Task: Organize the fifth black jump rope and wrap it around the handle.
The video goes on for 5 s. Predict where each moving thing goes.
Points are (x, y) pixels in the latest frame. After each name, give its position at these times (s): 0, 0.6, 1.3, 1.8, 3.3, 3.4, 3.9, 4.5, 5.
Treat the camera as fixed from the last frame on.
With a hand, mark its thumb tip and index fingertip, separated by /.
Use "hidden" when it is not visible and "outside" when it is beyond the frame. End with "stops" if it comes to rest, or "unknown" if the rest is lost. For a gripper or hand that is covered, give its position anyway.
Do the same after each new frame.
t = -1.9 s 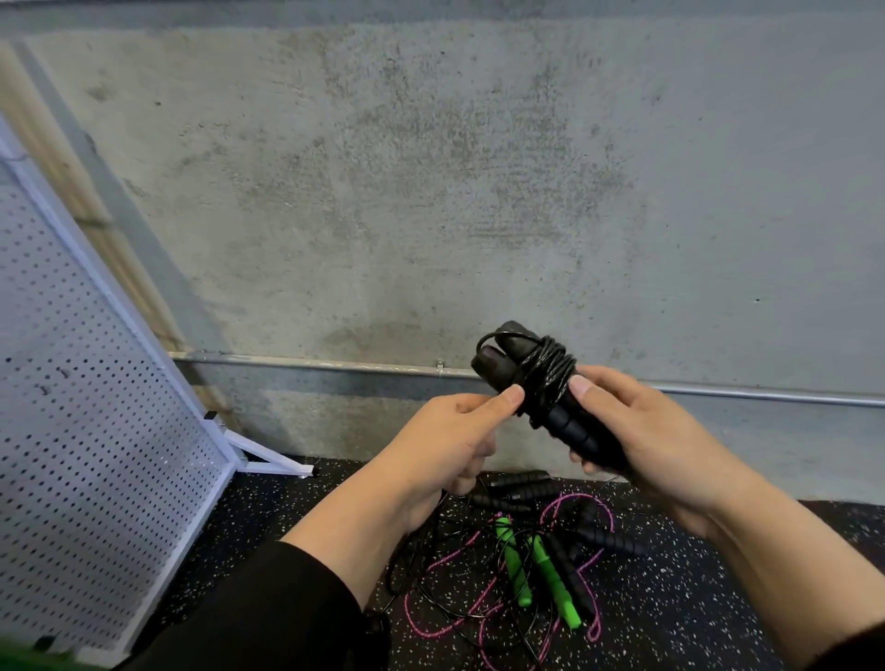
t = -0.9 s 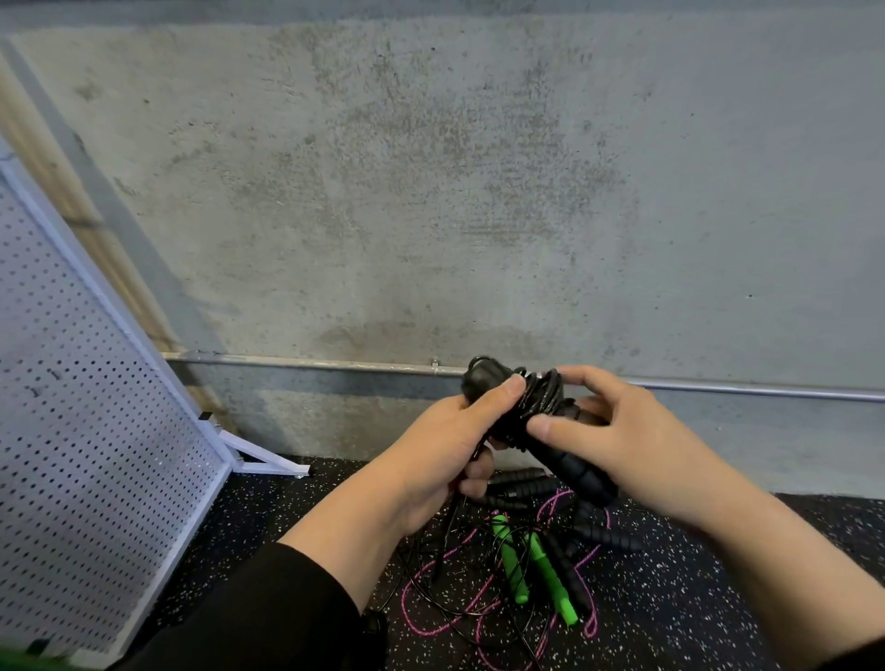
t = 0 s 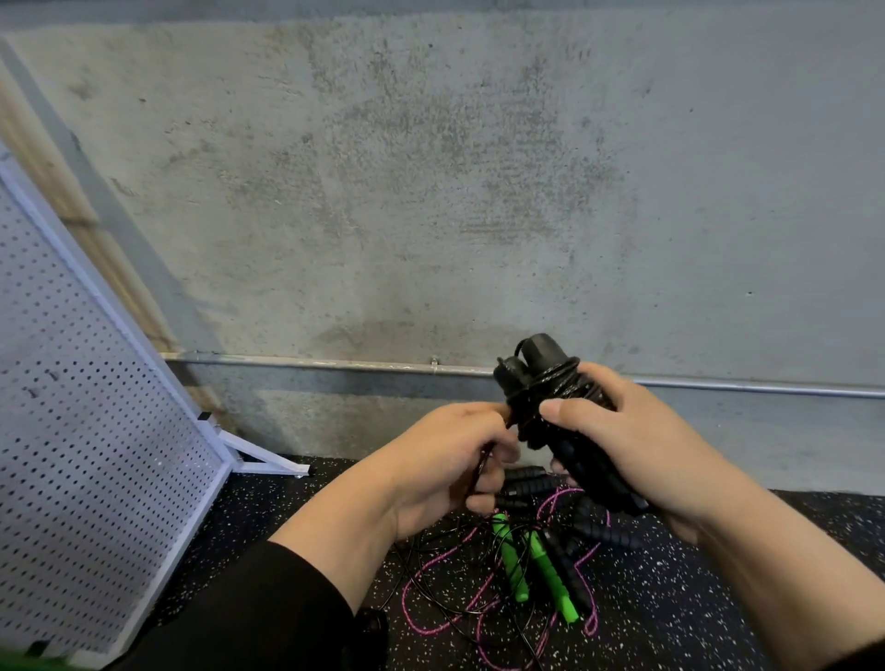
black jump rope with foam handles: (564, 412) (573, 401) (562, 409) (554, 404) (561, 416) (562, 418) (540, 433) (534, 442) (532, 444)
left hand: (514, 445)/(529, 431) (501, 379)/(510, 400) (495, 358)/(494, 334) (496, 367)/(489, 348) (507, 400)/(509, 374) (500, 394)/(516, 377) (480, 421)/(490, 415) (477, 422)/(480, 404) (475, 419)/(483, 419)
right hand: (532, 409)/(539, 388) (539, 389)/(554, 368) (542, 385)/(535, 387) (527, 386)/(526, 373) (529, 413)/(533, 387) (531, 416)/(532, 390) (506, 452)/(512, 416) (499, 455)/(503, 429) (495, 451)/(501, 434)

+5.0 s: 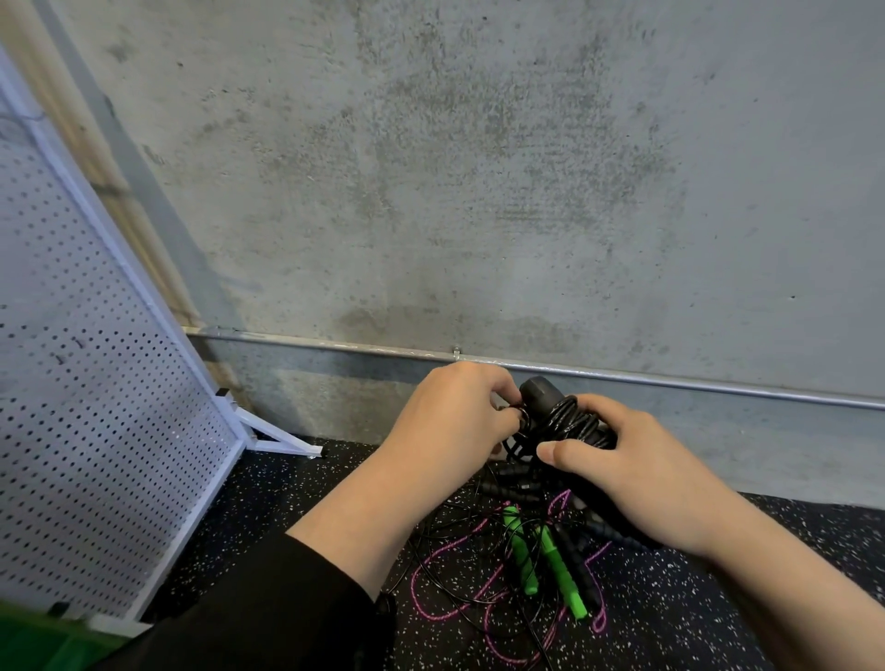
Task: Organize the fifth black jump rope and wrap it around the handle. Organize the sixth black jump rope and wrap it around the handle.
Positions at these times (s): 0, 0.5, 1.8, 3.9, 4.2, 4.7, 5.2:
black jump rope with foam handles: (574, 440) (584, 440) (465, 447) (321, 618) (343, 589) stops
left hand: (512, 411)/(521, 412) (534, 380)/(533, 383) (455, 370)/(473, 393) (298, 576)/(296, 584) (337, 526)/(330, 511) (467, 541)/(464, 531) (489, 533)/(486, 527)
right hand: (537, 446)/(543, 427) (548, 426)/(549, 414) (468, 439)/(462, 434) (314, 606)/(329, 591) (355, 562)/(368, 557) (536, 562)/(549, 559) (571, 542)/(562, 528)

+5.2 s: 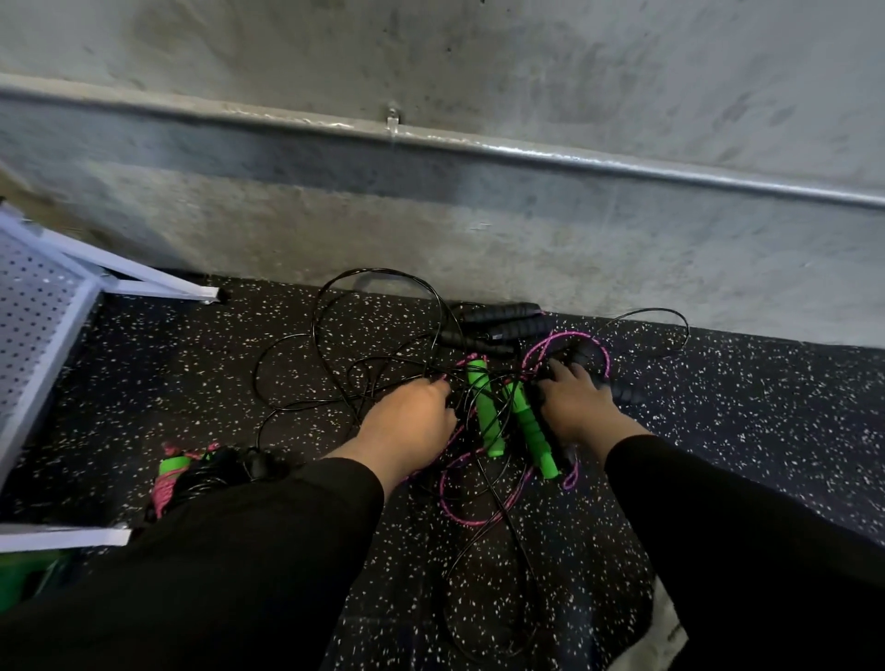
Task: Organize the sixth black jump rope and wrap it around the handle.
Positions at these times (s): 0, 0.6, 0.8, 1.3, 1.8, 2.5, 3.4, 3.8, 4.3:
black jump rope with foam handles: (608, 387) (598, 384) (600, 385) (603, 389) outside outside outside (868, 575) (848, 581)
left hand: (447, 406)/(443, 395) (442, 408)/(439, 389) (440, 411)/(437, 397) (443, 350)/(440, 341) (485, 147)/(482, 75) (595, 213)/(577, 315) unknown
right hand: (550, 404)/(539, 385) (569, 413)/(541, 385) (574, 421)/(551, 397) (551, 312)/(546, 305) outside unknown

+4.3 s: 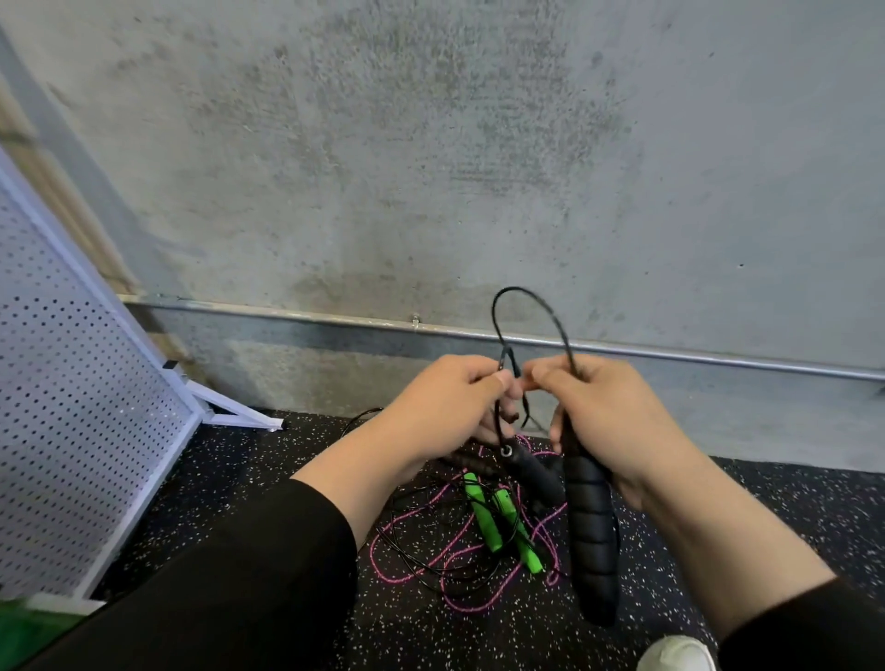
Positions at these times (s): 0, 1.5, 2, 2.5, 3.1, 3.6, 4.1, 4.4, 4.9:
black jump rope with foam handles: (578, 498) (551, 446) (487, 363) (507, 392) (540, 397) (537, 393) (528, 382) (543, 332) (561, 310)
left hand: (505, 375)/(520, 401) (574, 435)/(575, 421) (509, 337)/(511, 346) (507, 357)/(515, 370) (554, 344)/(546, 347) (534, 326)/(555, 346) (419, 255)/(456, 248) (440, 270)/(468, 285) (496, 325)/(516, 356)
right hand: (535, 365)/(522, 377) (598, 315)/(570, 342) (519, 348)/(505, 381) (517, 396)/(486, 402) (546, 410)/(513, 419) (568, 361)/(496, 398) (548, 350)/(482, 378) (561, 310)/(487, 323) (597, 288)/(527, 311)

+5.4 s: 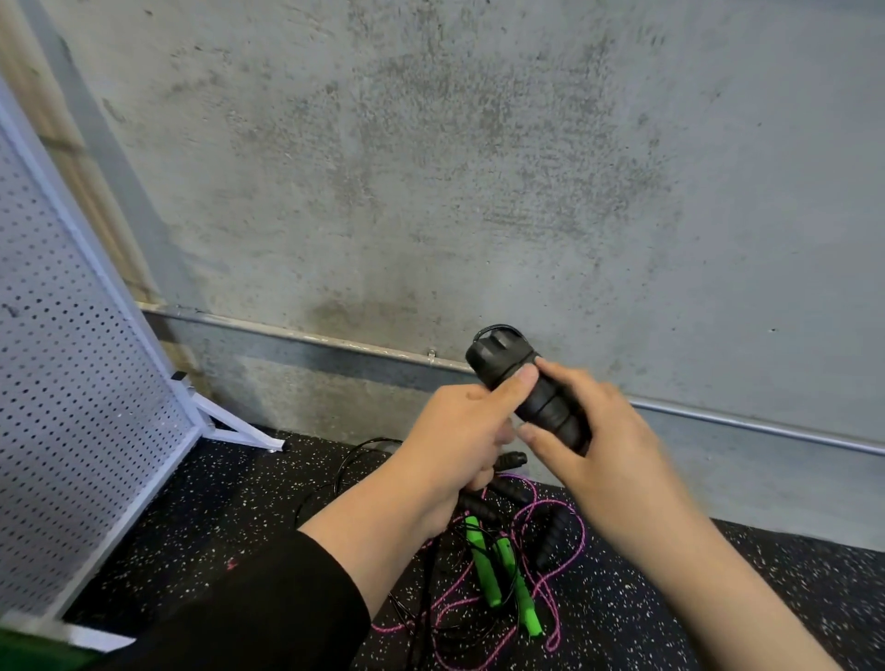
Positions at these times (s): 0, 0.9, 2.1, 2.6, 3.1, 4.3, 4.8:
black jump rope with foam handles: (534, 393) (548, 398) (529, 425) (546, 447) (535, 441) (579, 422) (528, 446)
left hand: (532, 367)/(506, 413) (531, 382)/(509, 427) (520, 372)/(527, 421) (539, 388)/(546, 426) (525, 361)/(529, 438) (529, 390)/(533, 444) (524, 389)/(515, 447)
right hand: (517, 433)/(529, 361) (538, 439)/(544, 383) (508, 464)/(552, 347) (520, 464)/(538, 380) (513, 431)/(533, 404) (559, 409)/(563, 420) (509, 479)/(508, 396)

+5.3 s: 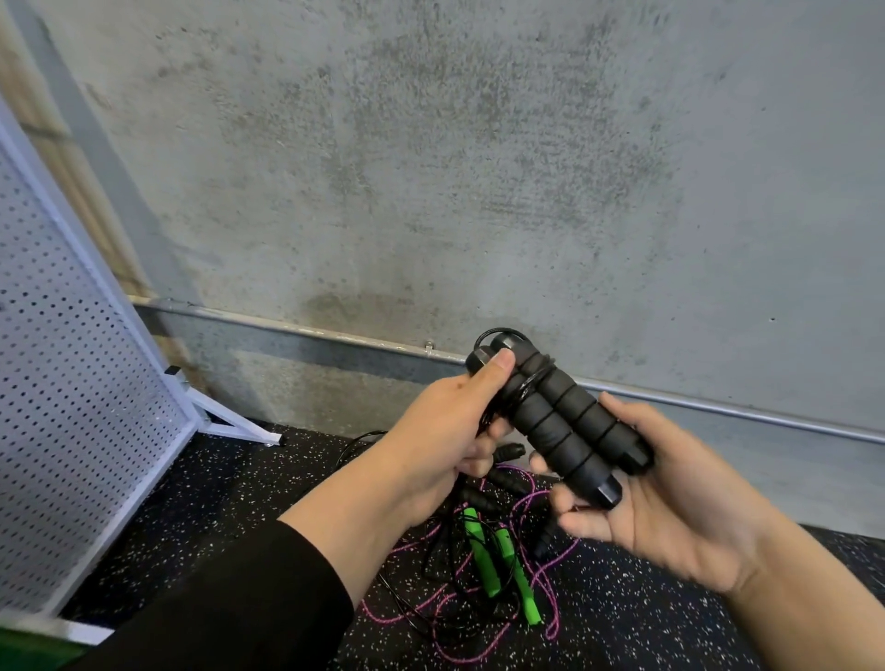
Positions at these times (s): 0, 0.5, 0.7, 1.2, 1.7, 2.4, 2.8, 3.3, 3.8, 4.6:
black jump rope with foam handles: (559, 418) (558, 377) (549, 391) (545, 401) (562, 370) (505, 390) (517, 389) (552, 368) (512, 387) (547, 397)
left hand: (511, 355)/(506, 403) (495, 343)/(529, 416) (497, 340)/(529, 418) (503, 350)/(503, 393) (505, 340)/(544, 405) (494, 347)/(476, 398) (508, 346)/(492, 397) (520, 348)/(539, 421) (495, 337)/(506, 391) (512, 347)/(521, 400)
right hand: (584, 398)/(522, 423) (570, 401)/(567, 367) (557, 425)/(552, 385) (619, 370)/(543, 395) (604, 372)/(563, 366) (555, 392)/(546, 373) (566, 387)/(500, 401) (605, 375)/(573, 371) (515, 445)/(521, 397) (582, 384)/(513, 418)

